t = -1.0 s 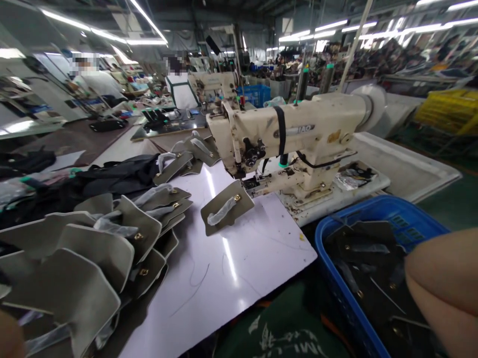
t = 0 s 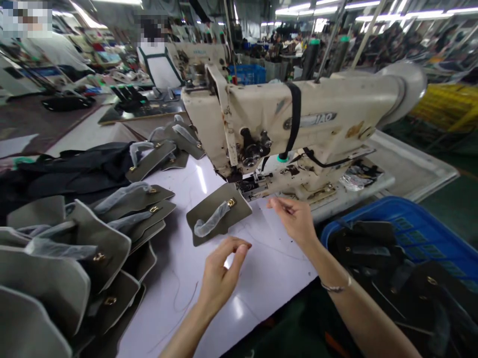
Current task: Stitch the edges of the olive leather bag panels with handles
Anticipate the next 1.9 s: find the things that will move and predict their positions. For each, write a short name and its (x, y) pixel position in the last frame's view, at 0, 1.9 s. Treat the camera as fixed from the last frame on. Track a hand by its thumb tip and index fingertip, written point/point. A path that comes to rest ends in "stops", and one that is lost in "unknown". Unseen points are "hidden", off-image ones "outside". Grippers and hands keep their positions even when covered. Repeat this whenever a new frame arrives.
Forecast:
left hand: (248, 244)/(251, 248) (238, 213)/(238, 213)
right hand: (272, 199)/(267, 201) (240, 205)/(244, 205)

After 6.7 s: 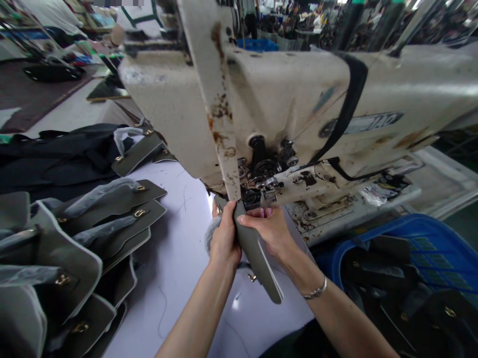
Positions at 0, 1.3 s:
olive leather panel with wrapped handle: (252, 249) (243, 256)
pink thread snips: (263, 207) (269, 226)
left hand: (235, 199)/(231, 198) (243, 232)/(240, 230)

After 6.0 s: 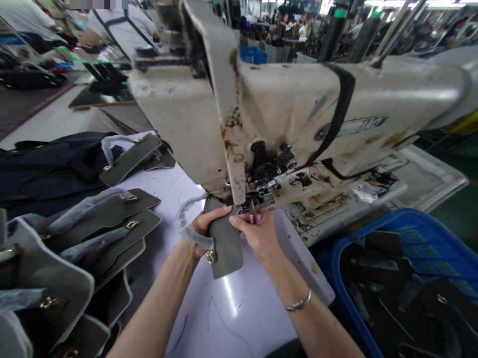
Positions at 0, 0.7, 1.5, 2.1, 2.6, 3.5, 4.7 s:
olive leather panel with wrapped handle: (222, 237) (227, 229) (229, 228) (229, 228) (224, 223) (223, 219) (225, 214)
pink thread snips: (254, 215) (259, 213) (259, 212) (259, 212) (267, 211) (269, 204) (264, 218)
left hand: (231, 208)/(231, 207) (233, 204)/(229, 198) (230, 204)/(225, 200) (230, 203)/(227, 199) (235, 208)/(225, 204) (239, 207)/(224, 200) (228, 199)/(225, 186)
right hand: (230, 218)/(235, 223) (233, 215)/(237, 216) (233, 213)/(243, 217) (234, 212)/(246, 221) (243, 217)/(248, 222) (244, 211)/(249, 214) (240, 221)/(256, 230)

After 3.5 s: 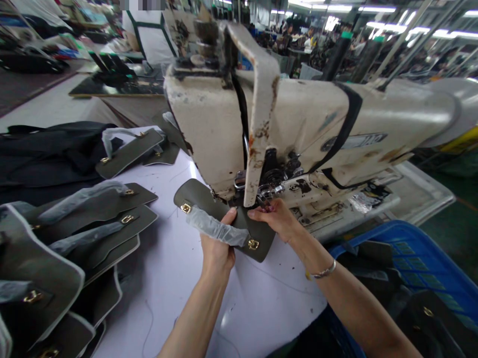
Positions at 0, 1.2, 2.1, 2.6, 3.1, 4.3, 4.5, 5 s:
olive leather panel with wrapped handle: (223, 220) (225, 216) (222, 214) (217, 210) (211, 204) (171, 202) (173, 235) (177, 251)
pink thread snips: (269, 208) (263, 221) (263, 225) (261, 225) (253, 221) (247, 220) (254, 221) (258, 222)
left hand: (239, 210)/(224, 202) (229, 200)/(226, 187) unknown
right hand: (244, 214)/(248, 217) (240, 223)/(255, 234) (241, 221)/(250, 241) (239, 221)/(235, 234) (234, 212)/(228, 225) (234, 209)/(234, 225) (237, 215)/(238, 229) (241, 217)/(242, 229)

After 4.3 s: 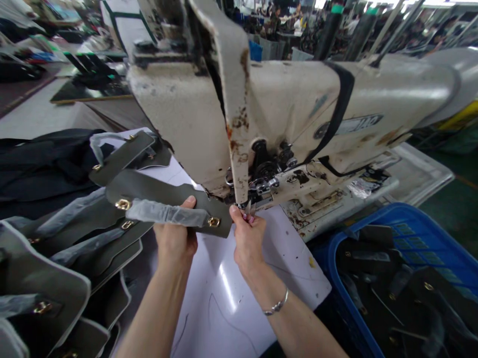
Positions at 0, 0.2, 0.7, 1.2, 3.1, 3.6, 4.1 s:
olive leather panel with wrapped handle: (168, 204) (173, 236) (180, 251) (180, 249) (177, 229) (175, 246) (238, 275)
pink thread snips: (247, 215) (254, 216) (258, 216) (261, 214) (248, 216) (245, 214) (257, 212)
left hand: (200, 200)/(189, 200) (206, 222)/(191, 222) (231, 264)/(233, 281) (230, 222)/(230, 206) unknown
right hand: (232, 206)/(234, 221) (237, 212)/(238, 225) (241, 213)/(243, 224) (239, 213)/(243, 220) (230, 205)/(224, 218) (228, 204)/(224, 212) (235, 208)/(239, 220)

